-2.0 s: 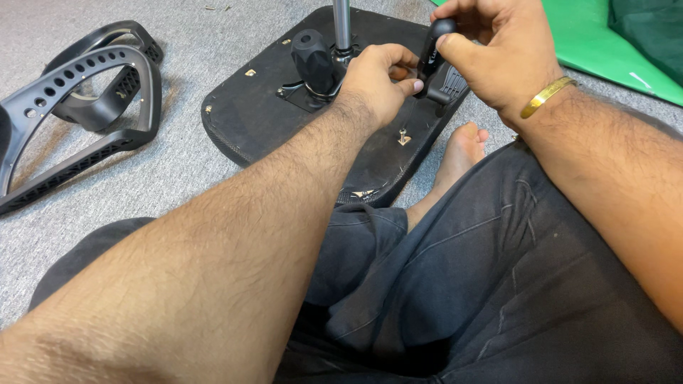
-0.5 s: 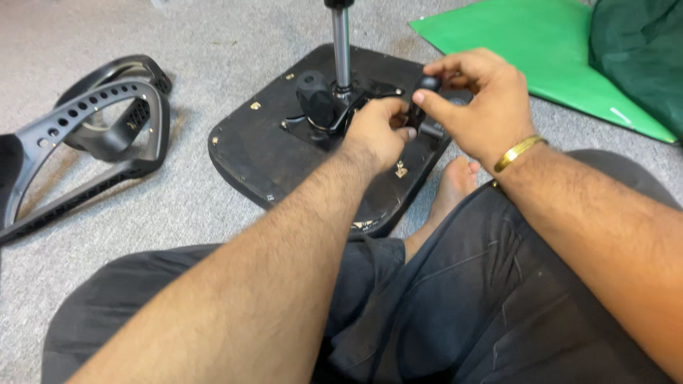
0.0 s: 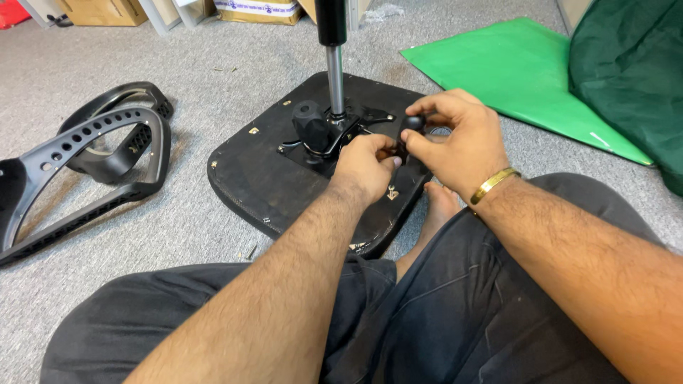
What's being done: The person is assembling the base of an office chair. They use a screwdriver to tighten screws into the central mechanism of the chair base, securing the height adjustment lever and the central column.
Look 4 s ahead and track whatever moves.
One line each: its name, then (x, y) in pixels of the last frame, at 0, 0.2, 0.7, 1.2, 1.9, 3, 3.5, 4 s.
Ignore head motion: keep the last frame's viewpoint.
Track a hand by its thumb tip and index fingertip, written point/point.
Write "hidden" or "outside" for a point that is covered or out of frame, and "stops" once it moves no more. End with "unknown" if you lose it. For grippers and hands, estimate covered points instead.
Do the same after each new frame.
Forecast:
left hand: (397, 163)/(396, 150) (398, 160)/(396, 143) (395, 159)/(397, 146) (403, 164)/(396, 136) (403, 163)/(404, 146) (401, 164)/(401, 142) (410, 166)/(396, 140) (410, 167)/(398, 137)

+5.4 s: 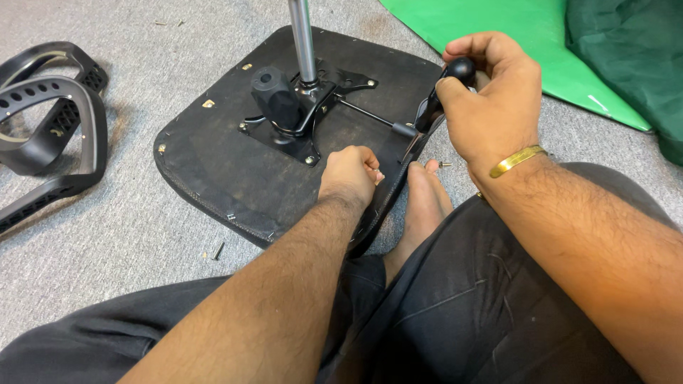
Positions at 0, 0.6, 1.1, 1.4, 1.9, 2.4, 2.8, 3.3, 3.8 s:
black-handled screwdriver: (431, 108) (433, 110) (431, 110) (430, 110) (434, 110) (430, 115) (421, 114) (438, 111) (488, 136)
metal screw: hidden hidden hidden hidden hidden (330, 167) (230, 241) (234, 244) (236, 245)
left hand: (376, 179)/(372, 174) (383, 173)/(390, 173) (391, 172)/(393, 166) (385, 173)/(380, 164) (385, 188)/(389, 177) (322, 163)/(323, 165) (257, 198)/(262, 201) (249, 202)/(255, 206) (240, 211)/(248, 216)
right hand: (445, 81)/(449, 53) (441, 85)/(445, 59) (438, 87)/(444, 64) (441, 83)/(447, 61) (445, 80)/(454, 61) (438, 87)/(447, 67) (417, 97)/(427, 72) (460, 60)/(463, 58) (534, 66)/(518, 86)

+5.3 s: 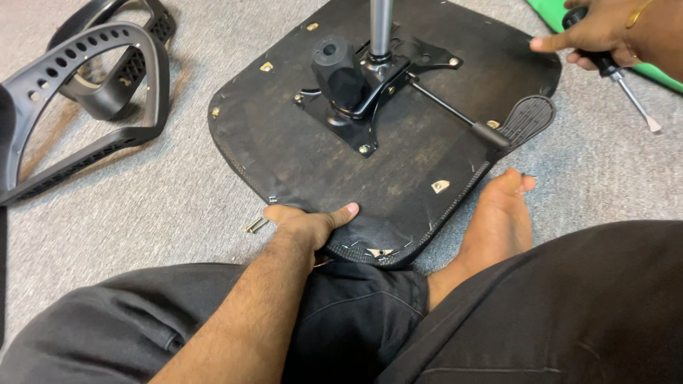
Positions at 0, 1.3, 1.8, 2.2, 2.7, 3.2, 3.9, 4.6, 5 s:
black-handled screwdriver: (605, 64) (633, 137) (642, 140) (637, 146) (642, 164) (614, 169) (614, 151) (577, 185) (597, 155)
black chair seat with column: (374, 112) (379, 115) (385, 108) (385, 104) (392, 96) (381, 89) (389, 87) (382, 82) (369, 81)
left hand: (356, 206)/(281, 213) (305, 194)/(286, 199) (354, 202)/(248, 196) (340, 191)/(239, 178) (320, 165)/(252, 154) (291, 146)/(235, 119) (333, 148)/(253, 161) (299, 118)/(228, 107) (285, 118)/(220, 103)
right hand: (539, 52)/(566, 42) (533, 142)/(590, 135) (546, 138)/(590, 136) (537, 150)/(584, 150) (522, 169)/(584, 167) (506, 189)/(569, 184) (520, 151)/(553, 148) (473, 198)/(529, 194) (518, 161)/(530, 142)

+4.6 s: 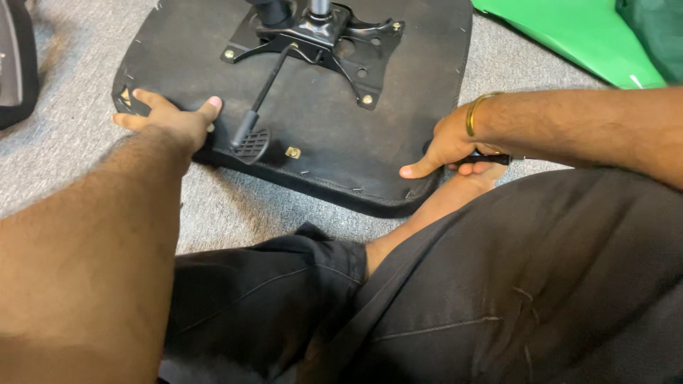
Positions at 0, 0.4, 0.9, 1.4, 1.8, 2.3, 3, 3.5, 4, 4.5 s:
black-handled screwdriver: (489, 158) (502, 128) (422, 124) (382, 117) (385, 104) (361, 118) (355, 128) (350, 133) (351, 132) (354, 126)
black chair seat with column: (304, 62) (294, 63) (310, 92) stops
left hand: (219, 104)/(130, 92) (204, 105)/(120, 88) (246, 160)/(220, 138) (283, 163)/(291, 156) (244, 164)/(250, 134) (266, 214)/(257, 209) (278, 214)/(268, 217) (282, 212)/(271, 215) (282, 212)/(270, 216) (280, 212)/(265, 215)
right hand: (403, 178)/(452, 170) (439, 138)/(448, 121) (433, 136)/(433, 101) (383, 117)/(401, 68) (391, 98)/(420, 53) (368, 116)/(393, 70) (357, 120)/(376, 89) (354, 123)/(372, 90) (354, 123)/(375, 95) (357, 118)/(378, 85)

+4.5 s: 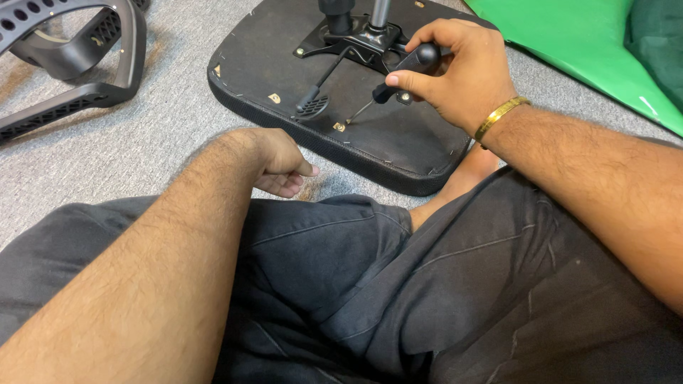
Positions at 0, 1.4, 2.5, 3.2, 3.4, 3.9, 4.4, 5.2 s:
black-handled screwdriver: (390, 87) (358, 78) (359, 80) (365, 80) (364, 78) (364, 82) stops
left hand: (316, 170)/(302, 176) (355, 95)/(354, 72) (347, 109)/(347, 89) (342, 96)/(356, 78) (340, 90)/(358, 75) (335, 92)/(356, 77) (336, 96)/(357, 77) (336, 101)/(356, 78)
right hand: (392, 79)/(411, 53) (365, 59)/(381, 36) (370, 70)/(367, 16) (388, 61)/(387, 31) (388, 59)/(386, 33) (389, 64)/(385, 39) (387, 64)/(384, 38) (380, 72)/(383, 44)

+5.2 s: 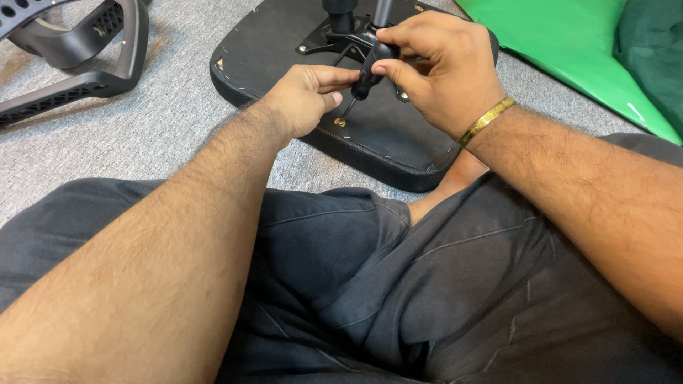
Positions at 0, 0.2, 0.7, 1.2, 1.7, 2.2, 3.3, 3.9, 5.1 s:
right hand: (382, 69)/(386, 42) (377, 67)/(384, 39) (386, 60)/(379, 31) (394, 54)/(386, 24) (387, 57)/(387, 25) (369, 62)/(386, 26) (371, 66)/(367, 17) (377, 53)/(378, 20) (389, 53)/(394, 29)

